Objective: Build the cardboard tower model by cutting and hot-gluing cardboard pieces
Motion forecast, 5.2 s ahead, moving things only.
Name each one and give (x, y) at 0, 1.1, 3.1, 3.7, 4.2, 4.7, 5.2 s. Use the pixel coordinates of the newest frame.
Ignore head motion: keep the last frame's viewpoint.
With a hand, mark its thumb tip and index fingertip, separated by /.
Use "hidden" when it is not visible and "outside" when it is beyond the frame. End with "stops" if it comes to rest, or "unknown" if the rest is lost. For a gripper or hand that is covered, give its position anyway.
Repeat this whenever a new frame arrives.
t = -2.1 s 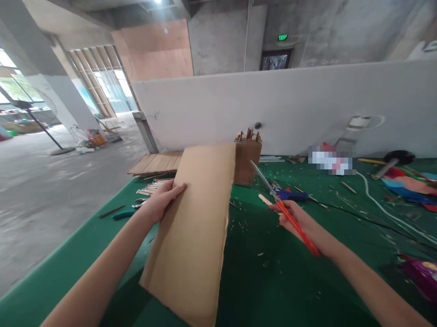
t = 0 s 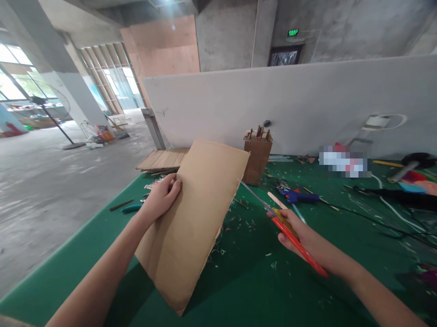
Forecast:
large cardboard sheet: (193, 223) (195, 224) (208, 256) (210, 267) stops
red and yellow scissors: (283, 223) (279, 229) (303, 243) stops
black fabric strap: (397, 195) (397, 195) hidden hidden (316, 182) (270, 175) (237, 190)
left hand: (181, 181)/(182, 185) (185, 183)/(183, 184) (208, 208)/(206, 212) (210, 210)/(207, 214) (212, 212)/(212, 213) (256, 217)/(256, 196) (231, 173)/(244, 182)
right hand: (276, 233)/(271, 214) (274, 244)/(266, 218) unknown

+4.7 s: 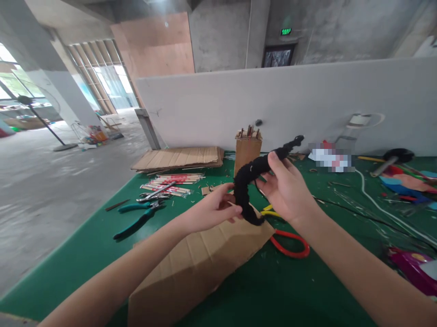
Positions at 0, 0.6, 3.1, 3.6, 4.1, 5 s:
black fabric strap: (253, 171) (224, 185) (231, 148) (231, 154) (231, 161) (228, 161)
left hand: (243, 209)/(244, 191) (221, 171)/(234, 178) (233, 146)/(233, 139) unknown
right hand: (271, 152)/(271, 158) (238, 185)/(242, 179) (246, 209)/(241, 204) (248, 210)/(241, 204) (248, 210)/(241, 205) (245, 214)/(240, 211)

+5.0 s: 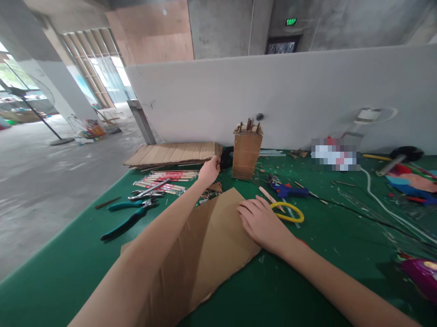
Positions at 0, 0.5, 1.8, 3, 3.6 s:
large cardboard sheet: (198, 252) (198, 252) (197, 259) (178, 243) (175, 245)
red and yellow scissors: (288, 214) (288, 214) (288, 214) (267, 216) (272, 217)
left hand: (218, 166)/(220, 162) (218, 167)/(219, 167) (217, 213)/(211, 205) (192, 188)/(183, 191) (189, 188)/(179, 194)
right hand: (243, 216)/(237, 212) (244, 216)/(237, 212) (251, 217)/(247, 206) (264, 215)/(266, 197) (282, 223)/(275, 205)

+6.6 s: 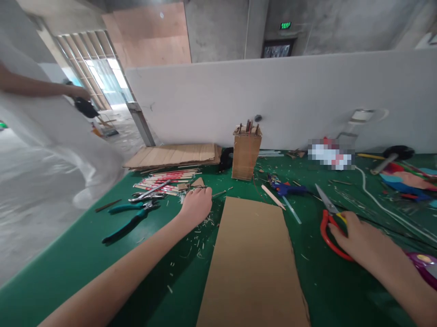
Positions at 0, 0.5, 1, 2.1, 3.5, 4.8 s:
large cardboard sheet: (254, 262) (254, 262) (241, 261) (234, 247) stops
red and yellow scissors: (335, 218) (339, 229) stops
left hand: (209, 197)/(208, 198) (233, 210)/(230, 209) (250, 247)/(249, 223) (205, 177)/(203, 176) (247, 165)/(228, 146) (248, 167)/(236, 153)
right hand: (330, 222)/(336, 222) (296, 211)/(295, 213) (244, 190)/(241, 178) (252, 176)/(252, 180) (274, 208)/(268, 206) (286, 202)/(276, 192)

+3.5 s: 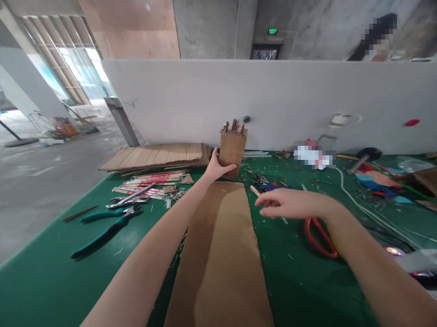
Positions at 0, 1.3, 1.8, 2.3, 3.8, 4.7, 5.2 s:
large cardboard sheet: (222, 250) (222, 250) (222, 256) (217, 256) (218, 241) (222, 234) (235, 241)
flat wooden stick: (256, 192) (266, 196) (314, 202) hidden (246, 198) (242, 180) (240, 183)
left hand: (236, 167)/(217, 146) (237, 169)/(225, 154) (227, 191)/(218, 188) (222, 190)/(207, 190) (214, 203)/(212, 191) (226, 199)/(226, 188) (237, 201)/(235, 190)
right hand: (262, 211)/(256, 209) (273, 203)/(264, 194) (320, 197)/(287, 180) unknown

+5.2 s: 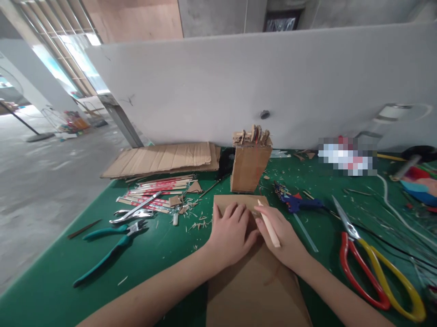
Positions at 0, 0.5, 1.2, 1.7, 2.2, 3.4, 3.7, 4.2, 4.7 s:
large cardboard sheet: (251, 268) (261, 269) (289, 269) (281, 273) (279, 267) stops
flat wooden stick: (269, 225) (275, 224) (295, 221) (277, 228) (269, 225) (269, 194) stops
left hand: (258, 231)/(253, 211) (233, 223)/(229, 212) unknown
right hand: (259, 220)/(254, 209) (271, 223)/(266, 214) (282, 215)/(276, 205) (269, 228)/(261, 214) (262, 224)/(256, 211) (258, 190)/(257, 193) (260, 191)/(257, 196) stops

